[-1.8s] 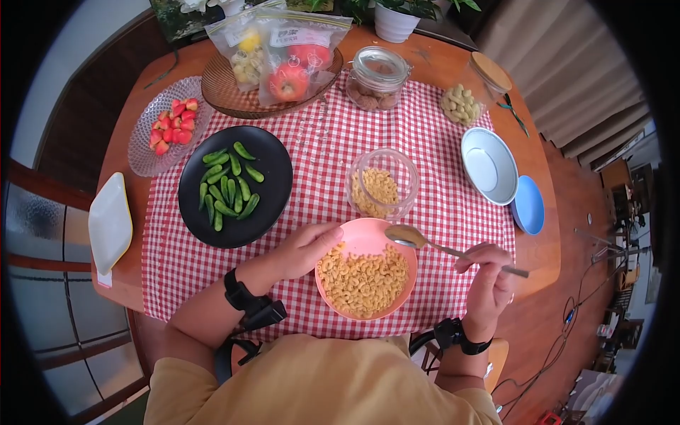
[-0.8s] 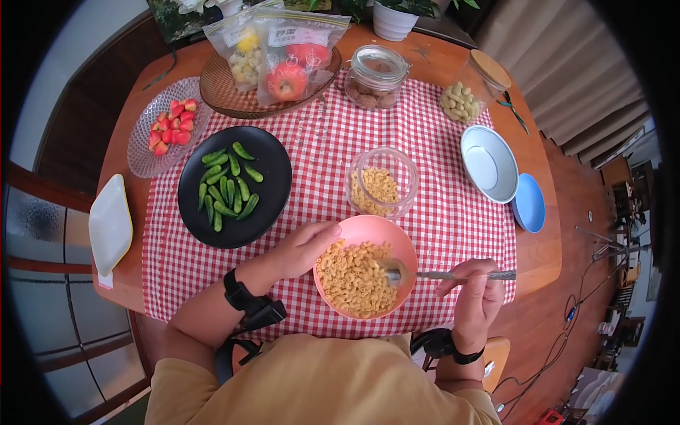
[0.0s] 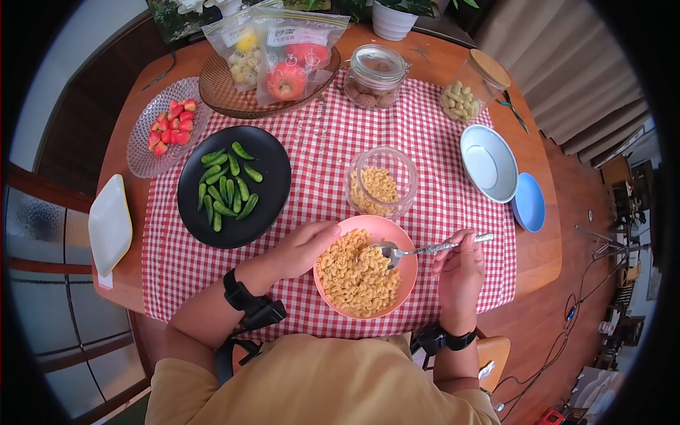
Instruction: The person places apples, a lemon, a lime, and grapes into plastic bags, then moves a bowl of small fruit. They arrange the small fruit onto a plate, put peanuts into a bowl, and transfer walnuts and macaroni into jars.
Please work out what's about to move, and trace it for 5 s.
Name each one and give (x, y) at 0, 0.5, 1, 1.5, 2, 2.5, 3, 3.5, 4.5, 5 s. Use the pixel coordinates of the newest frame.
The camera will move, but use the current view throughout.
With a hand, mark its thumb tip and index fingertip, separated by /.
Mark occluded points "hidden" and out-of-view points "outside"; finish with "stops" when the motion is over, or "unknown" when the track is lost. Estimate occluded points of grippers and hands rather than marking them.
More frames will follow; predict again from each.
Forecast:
long metal spoon: (430, 249) (457, 204) (451, 234) (415, 247) (429, 240) (457, 199) (424, 240) (416, 245) (462, 200) (443, 258)
right hand: (474, 234)/(454, 240) (511, 212)/(490, 208) (503, 241)/(481, 234) (456, 236)/(438, 241) (482, 227)/(464, 232) (497, 219)/(479, 210) (467, 242)/(449, 240) (459, 228)/(446, 236) (505, 225)/(489, 214) (477, 269)/(464, 266)

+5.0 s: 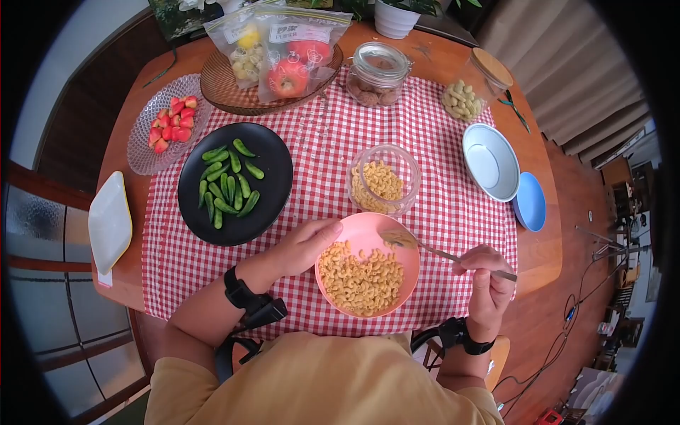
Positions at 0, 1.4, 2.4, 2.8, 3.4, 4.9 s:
long metal spoon: (446, 256) (451, 219) (420, 246) (414, 251) (457, 203) (422, 243)
right hand: (480, 268)/(466, 265) (510, 219)/(492, 219) (469, 250)/(452, 250) (464, 239)/(449, 244) (509, 217)/(492, 213) (474, 223)/(461, 229)

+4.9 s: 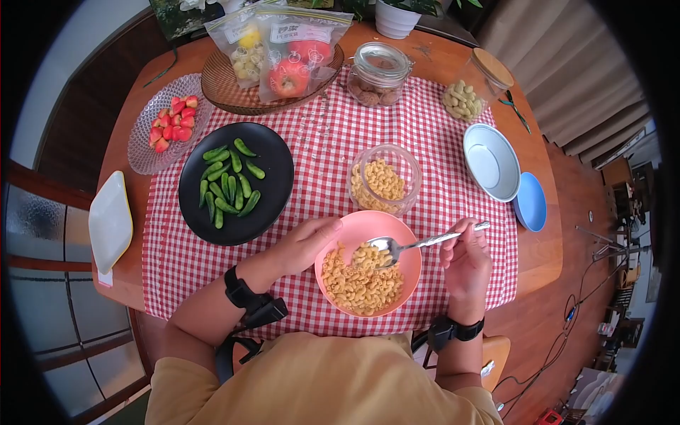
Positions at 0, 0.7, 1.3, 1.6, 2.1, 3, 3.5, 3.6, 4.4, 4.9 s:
long metal spoon: (423, 243) (466, 203) (446, 258) (449, 288) (449, 278) (447, 275) (436, 283) (436, 283) (442, 287) (439, 267)
left hand: (338, 220)/(353, 237) (339, 220)/(352, 239) (341, 222)/(352, 240) (345, 228)/(355, 239) (334, 220)/(338, 216) (327, 232)/(324, 223) (331, 222)/(330, 212) (329, 223)/(329, 215) (340, 243)/(329, 241) (341, 235)/(346, 242)
right hand: (475, 223)/(462, 229) (509, 219)/(493, 210) (492, 269)/(472, 263) (479, 292)/(464, 290) (491, 281)/(469, 281) (480, 276)/(463, 281) (443, 286)/(441, 285) (437, 287)/(436, 285) (447, 289)/(446, 290) (469, 245)/(452, 262)

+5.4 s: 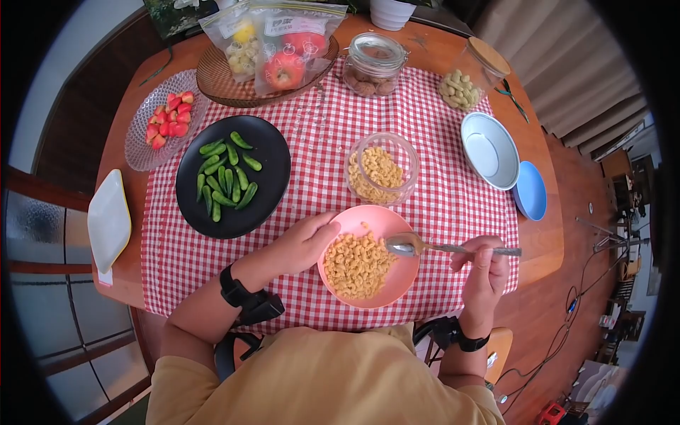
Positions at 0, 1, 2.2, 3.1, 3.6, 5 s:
pink bowl: (368, 256) (368, 258) (366, 257) (363, 260) (357, 206) (369, 115)
long metal spoon: (452, 249) (461, 185) (415, 243) (459, 185) (503, 181) (455, 128)
dry macaroni: (357, 266) (355, 264) (354, 268) (348, 270) (334, 224) (355, 141)
left hand: (339, 223)/(348, 229) (340, 223)/(353, 222) (336, 218)/(351, 219) (337, 222)/(350, 221) (303, 169)/(325, 166) (327, 79)/(323, 90)
right hand: (488, 245)/(469, 247) (509, 194)/(488, 192) (455, 235)/(439, 242) (496, 200)/(478, 192) (533, 202)/(514, 192) (452, 131)/(447, 128)

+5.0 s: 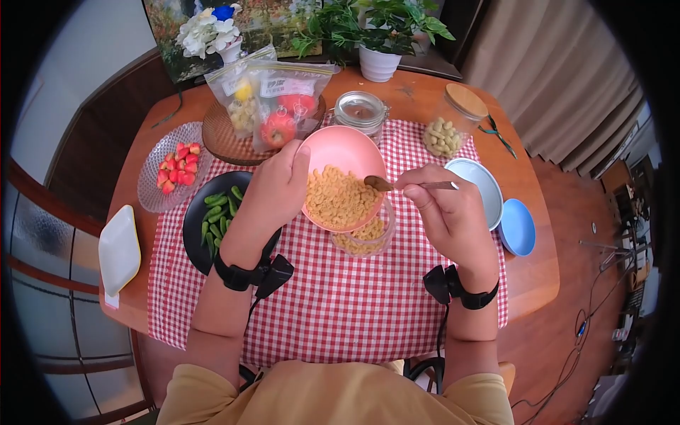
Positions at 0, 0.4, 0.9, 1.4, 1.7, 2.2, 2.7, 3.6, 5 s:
long metal spoon: (411, 186) (418, 200) (414, 196) (412, 193) (420, 199) (417, 203) (411, 196) (414, 205) (431, 194)
right hand: (407, 190)/(404, 187) (411, 204)/(409, 205) (409, 200)/(408, 201) (409, 196)/(407, 198) (414, 206)/(412, 204) (410, 207)/(409, 207) (408, 204)/(406, 198) (411, 212)/(408, 207) (431, 196)/(426, 200)

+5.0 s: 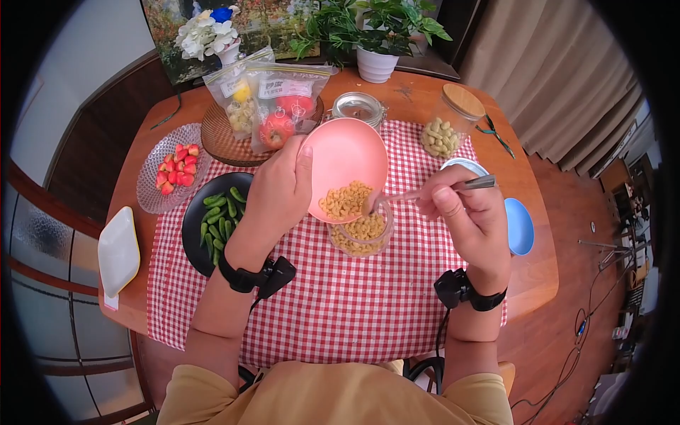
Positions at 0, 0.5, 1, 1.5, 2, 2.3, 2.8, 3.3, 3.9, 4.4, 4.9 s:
long metal spoon: (428, 192) (423, 191) (415, 190) (412, 186) (408, 183) (420, 194) (411, 188) (404, 185) (404, 189) (402, 188) (407, 188)
right hand: (429, 194)/(424, 198) (426, 190)/(423, 191) (419, 192)/(418, 193) (418, 185)/(417, 189) (416, 182)/(413, 187) (428, 188)/(425, 195) (420, 185)/(420, 192) (414, 185)/(411, 188) (416, 188)/(410, 190) (415, 190)/(409, 193) (421, 189)/(417, 193)

